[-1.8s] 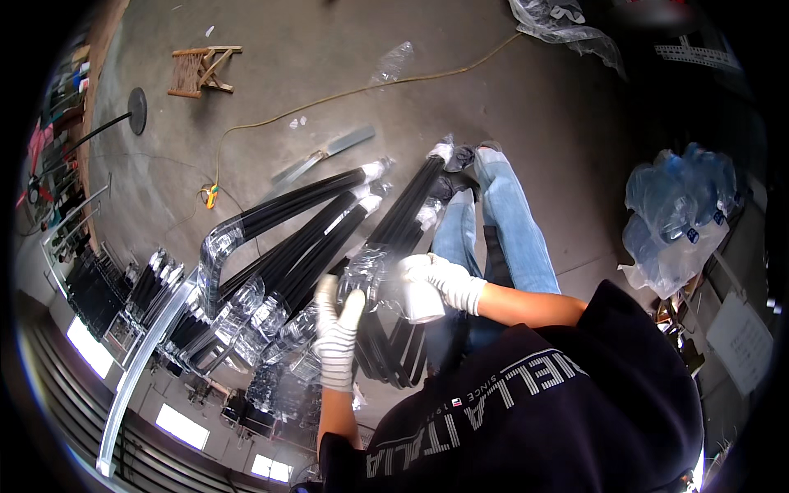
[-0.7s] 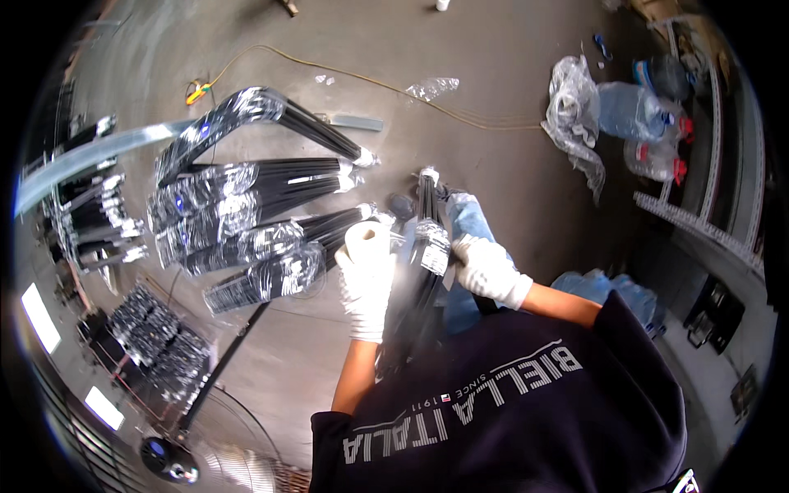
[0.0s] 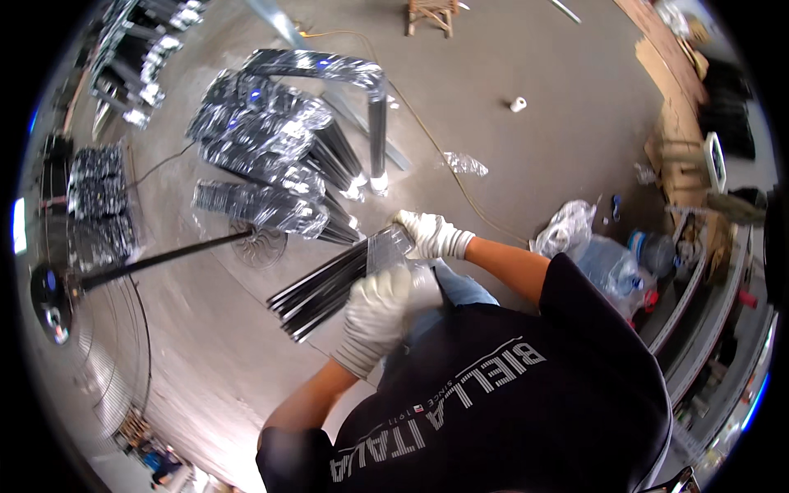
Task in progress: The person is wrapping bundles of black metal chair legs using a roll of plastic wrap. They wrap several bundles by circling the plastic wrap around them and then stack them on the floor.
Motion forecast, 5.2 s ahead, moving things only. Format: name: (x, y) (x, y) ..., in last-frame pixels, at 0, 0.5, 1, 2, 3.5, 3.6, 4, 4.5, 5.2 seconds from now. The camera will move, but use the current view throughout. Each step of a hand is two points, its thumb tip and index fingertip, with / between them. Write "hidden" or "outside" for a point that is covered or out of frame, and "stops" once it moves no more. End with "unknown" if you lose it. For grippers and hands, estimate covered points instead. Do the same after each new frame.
roll of plastic wrap: (419, 290) (435, 289) (421, 282) (391, 264) hidden hidden (366, 343) (375, 326) (312, 246)
bundle of black chair legs: (345, 281) (366, 309) (370, 304) (380, 324) (365, 347) (360, 346) (320, 331) (327, 291) (327, 291)
left hand: (411, 300)/(399, 266) (425, 283)/(414, 269) (424, 282)/(393, 271) (332, 341)/(343, 382) (377, 385)/(343, 355) (363, 385)/(329, 351) (329, 353)/(302, 328) (376, 312)/(371, 313) (330, 290)/(323, 288)
right hand: (404, 256)/(395, 228) (431, 259)/(419, 245) (411, 278)/(402, 284) (386, 276)/(380, 269) (356, 267)/(363, 273) (350, 273)/(356, 278) (369, 357)/(345, 343) (388, 332)/(360, 317) (288, 257)/(300, 247)

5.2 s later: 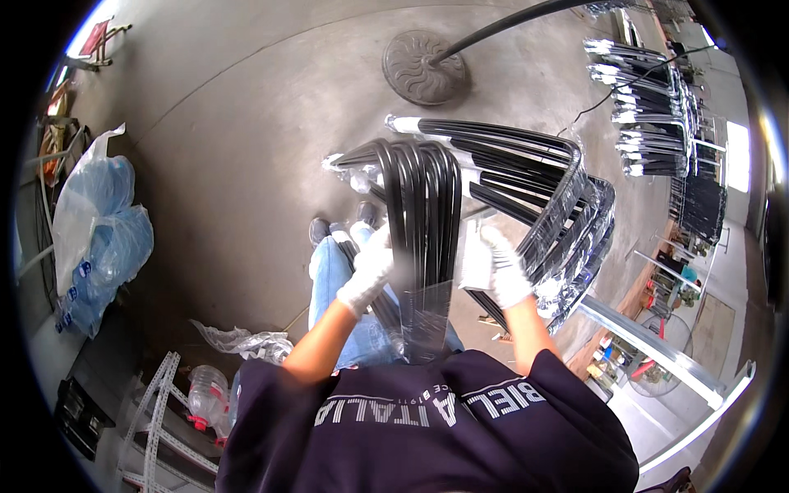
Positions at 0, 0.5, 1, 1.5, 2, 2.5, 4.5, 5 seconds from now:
roll of plastic wrap: (475, 259) (324, 288) (384, 216) (328, 263) (288, 230) hidden (295, 229) (465, 223)
bundle of black chair legs: (423, 240) (423, 240) (423, 240) (423, 240) (372, 251) (399, 255) (383, 235) (409, 264)
left hand: (414, 242)/(412, 220) (320, 307)/(341, 270) (405, 215)/(405, 206) (341, 288)/(328, 247) (272, 236)/(301, 221) (367, 232)/(376, 234) (316, 238)/(304, 223) (399, 214)/(394, 197)
right hand: (485, 230)/(471, 227) (401, 246)/(390, 232) (417, 204)/(409, 199) (323, 273)/(340, 234) (397, 208)/(397, 186) (441, 199)/(431, 185) (395, 216)/(365, 197) (470, 195)/(450, 192)

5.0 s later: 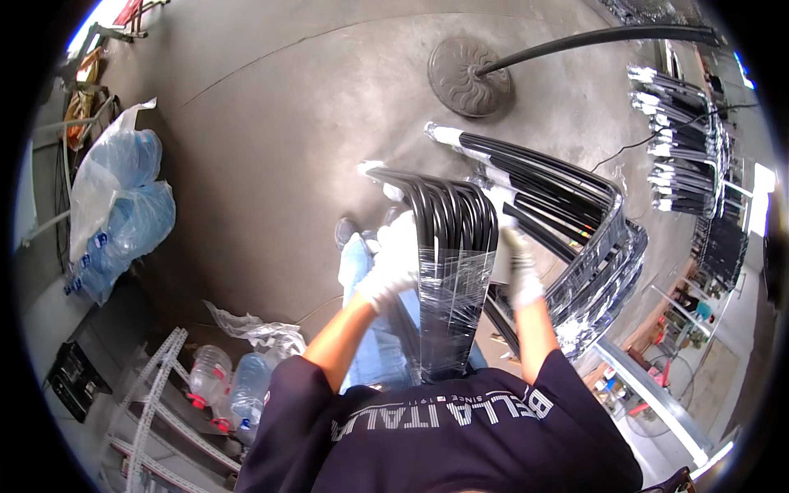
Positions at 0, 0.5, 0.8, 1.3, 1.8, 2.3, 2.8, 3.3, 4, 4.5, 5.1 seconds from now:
roll of plastic wrap: (501, 256) (383, 179) (328, 219) (440, 198) (544, 184) (453, 186) (338, 213) (305, 168) (439, 159) (508, 161) (333, 206)
bundle of black chair legs: (452, 271) (452, 271) (452, 271) (452, 271) (489, 274) (448, 264) stops
left hand: (437, 242)/(433, 221) (397, 205)/(409, 183) (316, 233)/(332, 224) (406, 245)/(395, 201) (440, 228)/(515, 198) (443, 227)/(424, 175) (295, 158)/(337, 165) (307, 151)/(309, 143) (396, 234)/(408, 233) (409, 194)/(411, 185) (325, 193)/(343, 199)
right hand: (511, 230)/(489, 222) (369, 199)/(380, 175) (378, 134)/(386, 158) (459, 222)/(442, 216) (530, 147)/(519, 160) (420, 159)/(431, 157) (333, 178)/(342, 173) (342, 138)/(360, 126) (443, 225)/(424, 219) (495, 128)/(484, 144) (407, 105)/(415, 132)

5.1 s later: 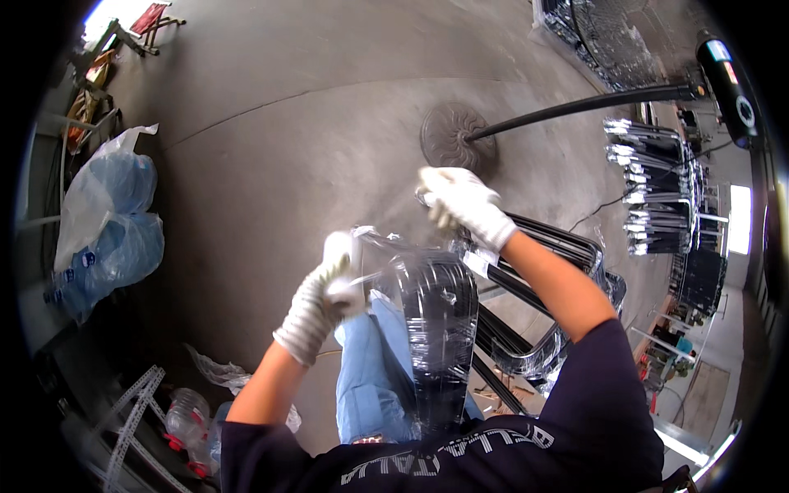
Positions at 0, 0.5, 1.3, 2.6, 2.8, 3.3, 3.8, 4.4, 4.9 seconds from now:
roll of plastic wrap: (346, 271) (466, 299) (509, 244) (514, 385) (471, 412) (490, 412) (498, 370) (484, 358) (496, 366)
bundle of black chair legs: (438, 330) (438, 330) (474, 321) (446, 332) (454, 333) (530, 345) (628, 366) stops
bundle of black chair legs: (549, 333) (549, 333) (549, 333) (549, 333) (549, 333) (549, 333) (549, 333) (515, 286) (514, 285)
left hand: (343, 259)/(354, 264) (473, 292)/(462, 304) (444, 233)/(474, 243) (427, 256)/(459, 251) (402, 281)/(438, 282) (479, 290)/(473, 291) (593, 262)/(601, 231) (580, 245)/(571, 250) (541, 278)/(533, 272)
right hand: (422, 181)/(424, 206) (470, 290)/(455, 297) (502, 224)/(491, 234) (524, 390)/(495, 358) (483, 419)/(455, 391) (505, 417)/(476, 388) (509, 375)/(494, 341) (495, 358)/(484, 329) (510, 364)/(495, 336)

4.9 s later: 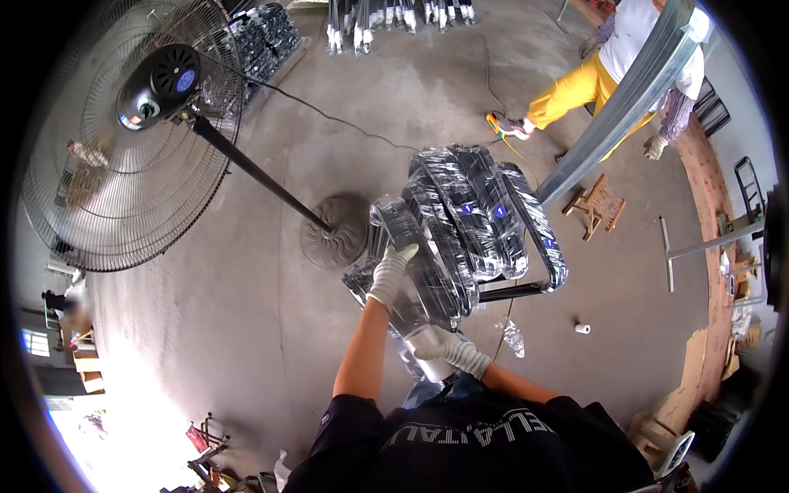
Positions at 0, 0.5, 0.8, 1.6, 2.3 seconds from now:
roll of plastic wrap: (430, 352) (426, 357) (422, 359) (407, 368) (412, 378)
bundle of black chair legs: (385, 308) (385, 308) (385, 308) (361, 347) (362, 345)
left hand: (407, 243)/(405, 244) (369, 197)/(374, 197) (399, 208)/(398, 211) (335, 320)/(366, 308) (322, 298)/(349, 289)
right hand: (416, 356)/(415, 336) (407, 365)/(410, 340) (404, 363)/(416, 335) (394, 370)/(392, 349) (402, 382)/(392, 361)

